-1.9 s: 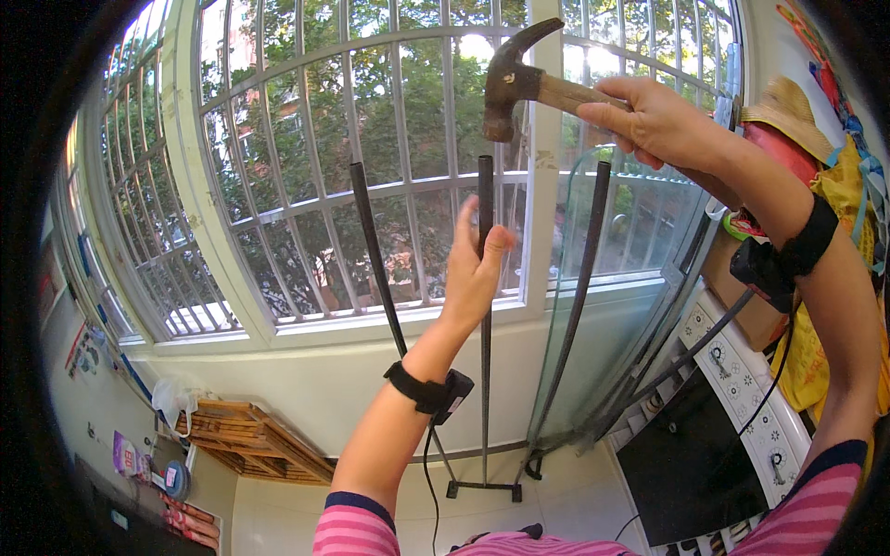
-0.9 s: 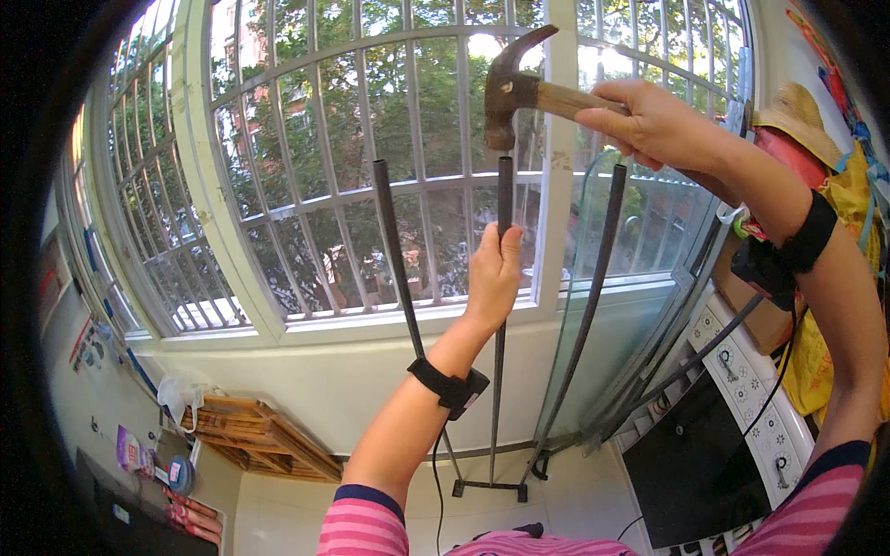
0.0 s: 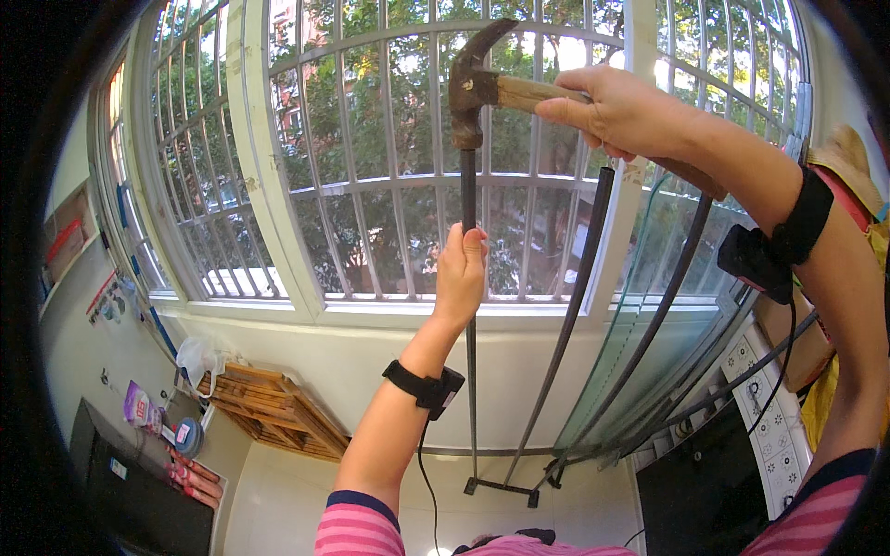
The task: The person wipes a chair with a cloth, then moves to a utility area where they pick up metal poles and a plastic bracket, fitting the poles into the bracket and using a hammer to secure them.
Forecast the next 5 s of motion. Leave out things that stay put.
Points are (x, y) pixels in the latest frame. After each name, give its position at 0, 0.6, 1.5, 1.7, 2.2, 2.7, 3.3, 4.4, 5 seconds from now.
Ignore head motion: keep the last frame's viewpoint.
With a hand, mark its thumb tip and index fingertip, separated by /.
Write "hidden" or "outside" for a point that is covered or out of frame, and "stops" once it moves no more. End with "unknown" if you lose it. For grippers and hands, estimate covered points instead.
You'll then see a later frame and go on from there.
claw hammer with wooden handle: (528, 95) (531, 97) (640, 90) (690, 102) (758, 169) (765, 166) (783, 203) (846, 462) (829, 487)
left hand: (476, 229)/(482, 240) (475, 227)/(484, 242) (473, 224)/(472, 210) (474, 215)/(453, 188) (495, 164)/(480, 129) (606, 195)/(604, 138) (640, 182)/(633, 141) (770, 402)/(798, 372) (773, 445)/(795, 418)
right hand: (541, 105)/(567, 117) (540, 111)/(565, 123) (669, 113)/(679, 123) (720, 131)/(723, 143) (776, 194)/(777, 208) (784, 197)/(790, 216) (799, 232)/(800, 248) (839, 475)/(848, 464) (821, 499)/(832, 484)

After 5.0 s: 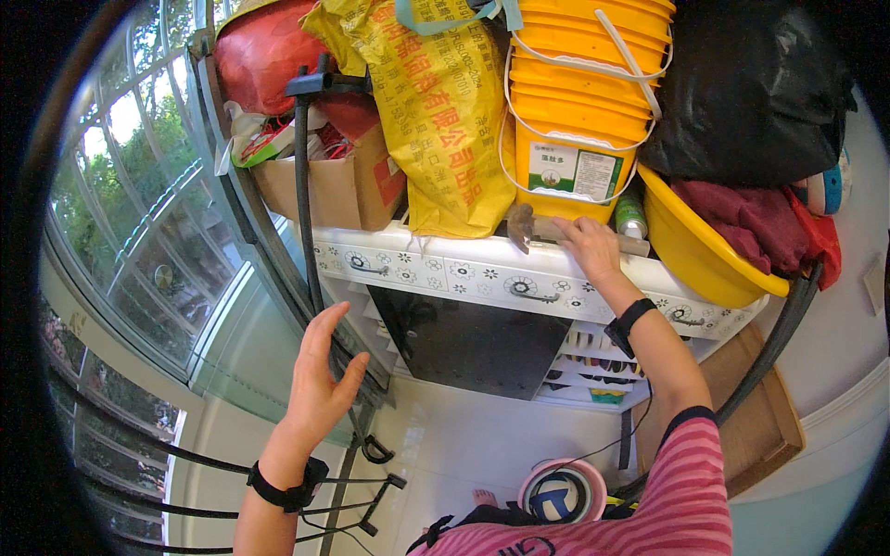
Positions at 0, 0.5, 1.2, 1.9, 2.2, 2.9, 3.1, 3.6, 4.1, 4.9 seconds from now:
claw hammer with wooden handle: (556, 231) (547, 226) (553, 215) (564, 213) (565, 257) stops
left hand: (357, 357)/(344, 308) (386, 347)/(375, 301) (393, 351)/(384, 304) (397, 372)/(385, 324) (405, 424)/(397, 384) outside/(567, 549) outside outside outside outside
right hand: (565, 244)/(559, 222) (550, 239)/(543, 219) (558, 228)/(549, 208) (581, 233)/(581, 207) (602, 318)/(603, 287) outside outside outside outside outside

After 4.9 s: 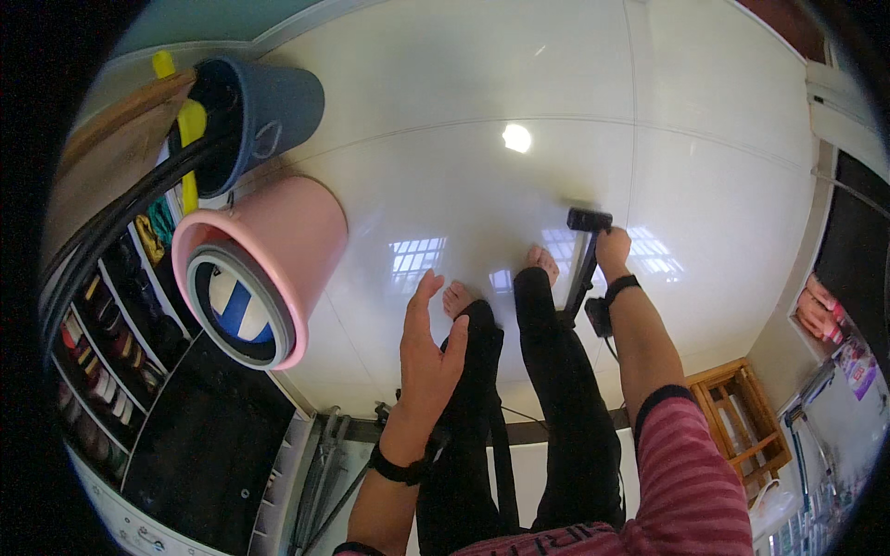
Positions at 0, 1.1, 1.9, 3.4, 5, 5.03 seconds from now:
black plastic bracket: (585, 267) hidden outside hidden outside outside
left hand: (459, 322)/(427, 276) outside outside unknown

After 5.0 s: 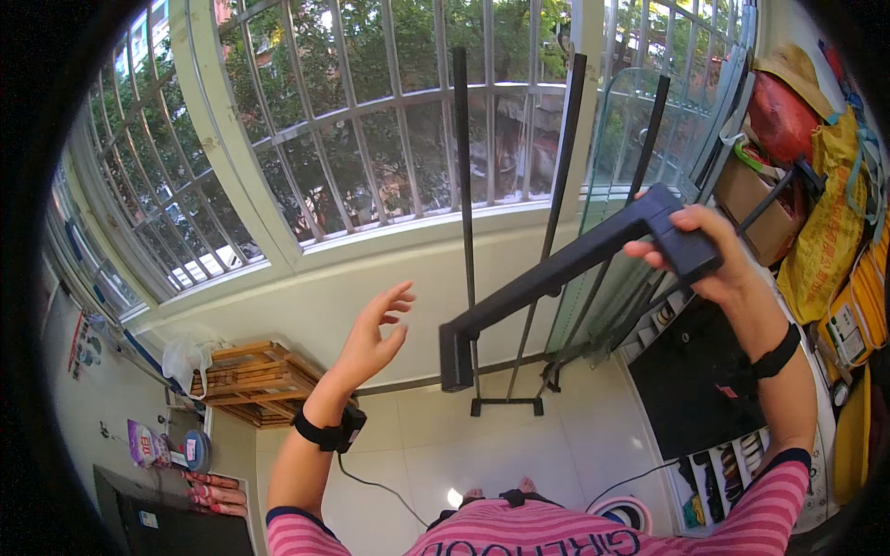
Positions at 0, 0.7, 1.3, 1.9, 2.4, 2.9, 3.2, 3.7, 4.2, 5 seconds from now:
black plastic bracket: (553, 272) (588, 114) (584, 28) (582, 28) (577, 26) (585, 26) (590, 30) (586, 29) stops
left hand: (417, 333)/(415, 284) (446, 177)/(430, 131) (458, 40)/(448, 13) (456, 35)/(447, 9) (452, 30)/(445, 4) (465, 25)/(462, 2) (469, 28)/(466, 4) (464, 29)/(460, 3) stops
right hand: (681, 214)/(644, 209) (749, 107)/(706, 111) (710, 61)/(702, 48) (711, 69)/(705, 57) (708, 69)/(704, 58) (720, 74)/(714, 60) (723, 75)/(717, 63) (718, 77)/(714, 61) (693, 91)/(713, 71) (680, 83)/(691, 60)

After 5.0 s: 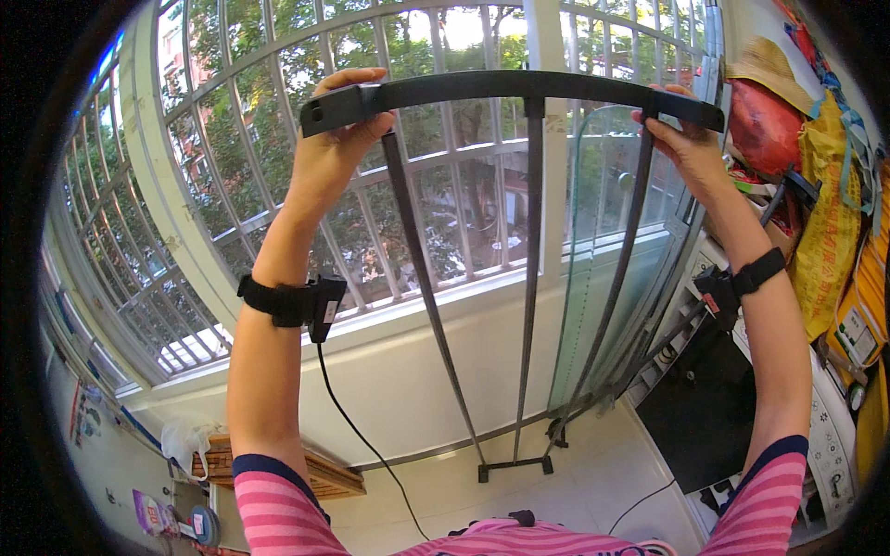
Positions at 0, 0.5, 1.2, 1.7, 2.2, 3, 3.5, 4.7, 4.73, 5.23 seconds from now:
left hand: (390, 116)/(377, 75) (399, 139)/(378, 68) (398, 145)/(380, 85) (395, 143)/(378, 87) (395, 146)/(377, 89) (387, 140)/(364, 91) (386, 144)/(363, 91) (383, 124)/(362, 97) stops

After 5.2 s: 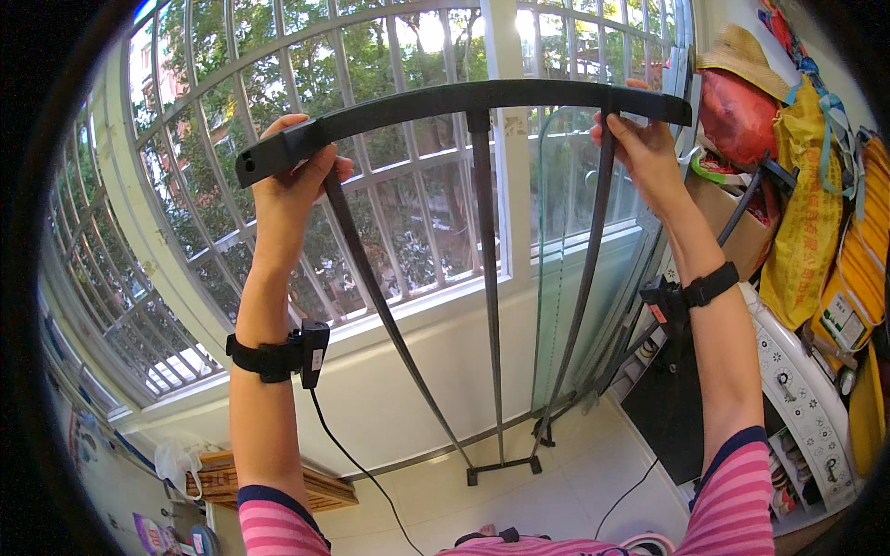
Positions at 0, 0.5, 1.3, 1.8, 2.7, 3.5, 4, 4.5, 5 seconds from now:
claw hammer with wooden handle: (830, 350) (830, 350) (830, 350) (827, 345) (815, 350) (794, 251) (667, 14) (645, 30) (639, 36)
black plastic bracket: (476, 96) (480, 101) (411, 96) (456, 91) (456, 91) (456, 91) (467, 91) (469, 96) (463, 109)
left hand: (327, 145)/(311, 119) (332, 151)/(308, 124) (295, 163)/(305, 143) (364, 222)/(334, 192) unknown
right hand: (609, 120)/(622, 88) (615, 125)/(625, 98) (800, 362)/(803, 349) (826, 353)/(826, 343) (819, 357)/(820, 348) (792, 278)/(797, 254) (697, 38)/(672, 2) (670, 45)/(647, 19) (661, 51)/(641, 30)

